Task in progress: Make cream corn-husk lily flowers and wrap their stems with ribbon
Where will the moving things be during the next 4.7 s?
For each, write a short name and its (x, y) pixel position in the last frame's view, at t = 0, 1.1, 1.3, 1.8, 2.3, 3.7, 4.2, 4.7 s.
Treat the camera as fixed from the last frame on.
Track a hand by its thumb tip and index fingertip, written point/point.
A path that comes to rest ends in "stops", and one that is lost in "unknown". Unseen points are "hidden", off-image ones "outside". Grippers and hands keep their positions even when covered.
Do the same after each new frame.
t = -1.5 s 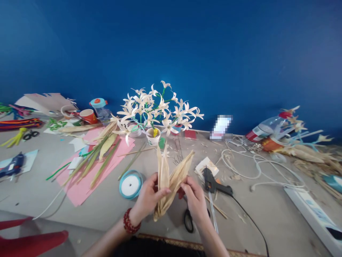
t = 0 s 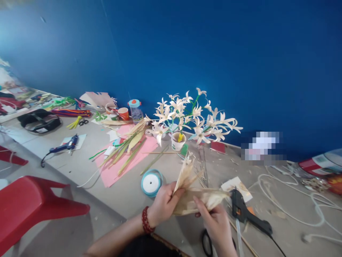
bunch of cream corn husks: (192, 196) (139, 157) stops
single broad corn husk: (115, 123) (112, 121) (112, 125) (180, 194) (216, 199) (207, 194) (202, 188) (165, 171)
left hand: (183, 189)/(182, 199) (129, 125)/(128, 120) (119, 130)/(121, 129) (173, 193)/(177, 191) (209, 205)/(201, 205) (205, 206)/(203, 201) (202, 205)/(198, 203) (160, 187)/(158, 185)
right hand: (194, 197)/(195, 208) (200, 199)/(199, 208) (203, 200)/(202, 208) (179, 216)/(178, 205) (214, 212)/(213, 222) (204, 211)/(207, 218) (199, 210)/(204, 221) (331, 245)/(333, 248)

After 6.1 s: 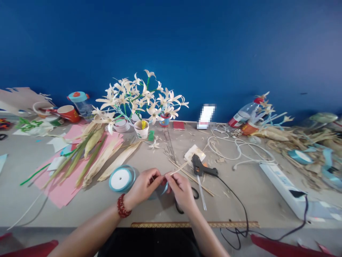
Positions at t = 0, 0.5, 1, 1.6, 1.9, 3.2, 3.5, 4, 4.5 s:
narrow corn husk strip: (176, 171) (176, 167) (170, 184) (173, 175) (174, 176) (180, 180) (189, 186) (180, 183) (171, 160)
thin wooden stick: (196, 181) (196, 181) (196, 181) (196, 181) (196, 181) (196, 181) (196, 181) (196, 181) (189, 176)
left hand: (164, 176)/(161, 184) (163, 177)/(159, 185) (164, 178)/(164, 177) (167, 182)/(164, 188) (168, 185)/(164, 189) unknown
right hand: (167, 174)/(164, 183) (169, 170)/(167, 178) (171, 176)/(170, 188) (168, 180)/(169, 186) (171, 179)/(171, 185) (179, 181)/(178, 186) (184, 188)/(183, 193) (172, 188)/(172, 194) (186, 177)/(185, 177)

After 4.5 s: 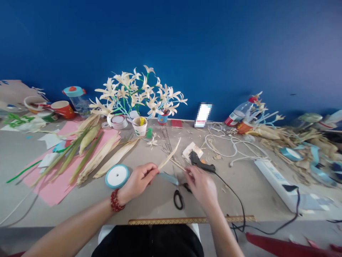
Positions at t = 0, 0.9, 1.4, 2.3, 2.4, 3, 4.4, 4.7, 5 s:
narrow corn husk strip: (170, 156) (157, 164) (138, 158) (170, 161) (170, 161) (174, 163) (172, 166) (171, 165) (168, 165)
thin wooden stick: (188, 172) (192, 158) (190, 163) (162, 159) (162, 159) (165, 158) (160, 166) stops
light blue ribbon spool: (117, 176) (114, 174) (111, 161) stops
left hand: (158, 171)/(157, 178) (146, 172)/(144, 179) (124, 172)/(121, 180) (157, 163)/(157, 171) (158, 165)/(157, 171) (159, 168)/(158, 172) (159, 168)/(159, 172) (159, 170)/(158, 174) (158, 171)/(158, 175)
right hand: (185, 173)/(183, 173) (194, 167)/(195, 167) (190, 172)/(191, 174) (164, 163)/(163, 172) (164, 163)/(163, 173) (166, 165)/(164, 172) (162, 167)/(161, 180) (162, 168)/(161, 180) (163, 169)/(163, 183)

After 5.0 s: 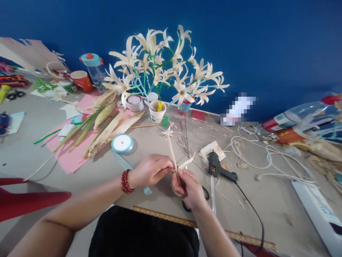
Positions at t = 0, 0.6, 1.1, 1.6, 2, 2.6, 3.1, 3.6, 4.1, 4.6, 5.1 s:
narrow corn husk strip: (184, 165) (182, 170) (183, 166) (182, 170) (188, 167) (187, 169) (187, 169) (185, 171) (185, 172) (183, 168) (184, 166)
thin wooden stick: (175, 163) (184, 164) (174, 164) (188, 163) (180, 162) (177, 164) (176, 165) (175, 166) (180, 166) (175, 164) (175, 164)
right hand: (178, 167)/(175, 183) (185, 169)/(181, 185) (177, 167)/(174, 183) (191, 167)/(185, 186) (181, 166)/(178, 182) (176, 167)/(175, 183) (177, 168)/(174, 182) (177, 171)/(176, 188) (182, 174)/(178, 191) (176, 169)/(170, 180) (176, 169)/(170, 180)

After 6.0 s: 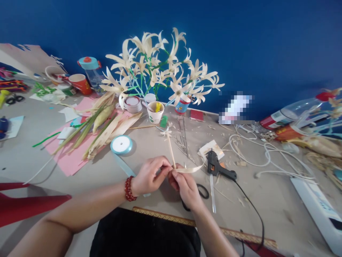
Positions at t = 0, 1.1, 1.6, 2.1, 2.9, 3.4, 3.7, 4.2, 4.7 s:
narrow corn husk strip: (188, 170) (188, 167) (188, 168) (188, 166) (188, 165) (182, 163) stops
thin wooden stick: (174, 164) (182, 160) (186, 160) (186, 158) (187, 157) (174, 163) stops
right hand: (173, 169)/(173, 182) (178, 165)/(178, 180) (180, 166)/(178, 181) (182, 164)/(180, 178) (182, 163)/(180, 174) (176, 166)/(173, 181) stops

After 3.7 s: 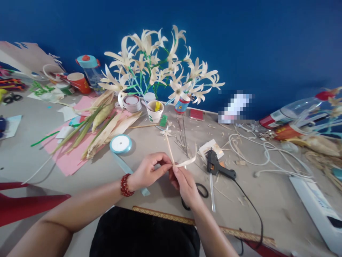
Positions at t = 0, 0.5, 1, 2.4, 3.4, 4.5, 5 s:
narrow corn husk strip: (185, 163) (184, 163) (183, 164) (178, 170) (176, 175) (178, 172) (185, 167)
thin wooden stick: (173, 162) (174, 162) (173, 163) (176, 166) (178, 167) (182, 165) (177, 165)
left hand: (171, 164)/(171, 168) (172, 166)/(171, 169) (171, 168)/(170, 171) (172, 169)/(170, 172) (173, 172)/(171, 174) (171, 169)/(169, 172) (171, 168)/(168, 170)
right hand: (174, 165)/(173, 181) (175, 166)/(173, 181) (175, 167)/(173, 183) (178, 170)/(180, 187) (180, 172)/(183, 191) (184, 171)/(187, 191) (177, 170)/(174, 186)

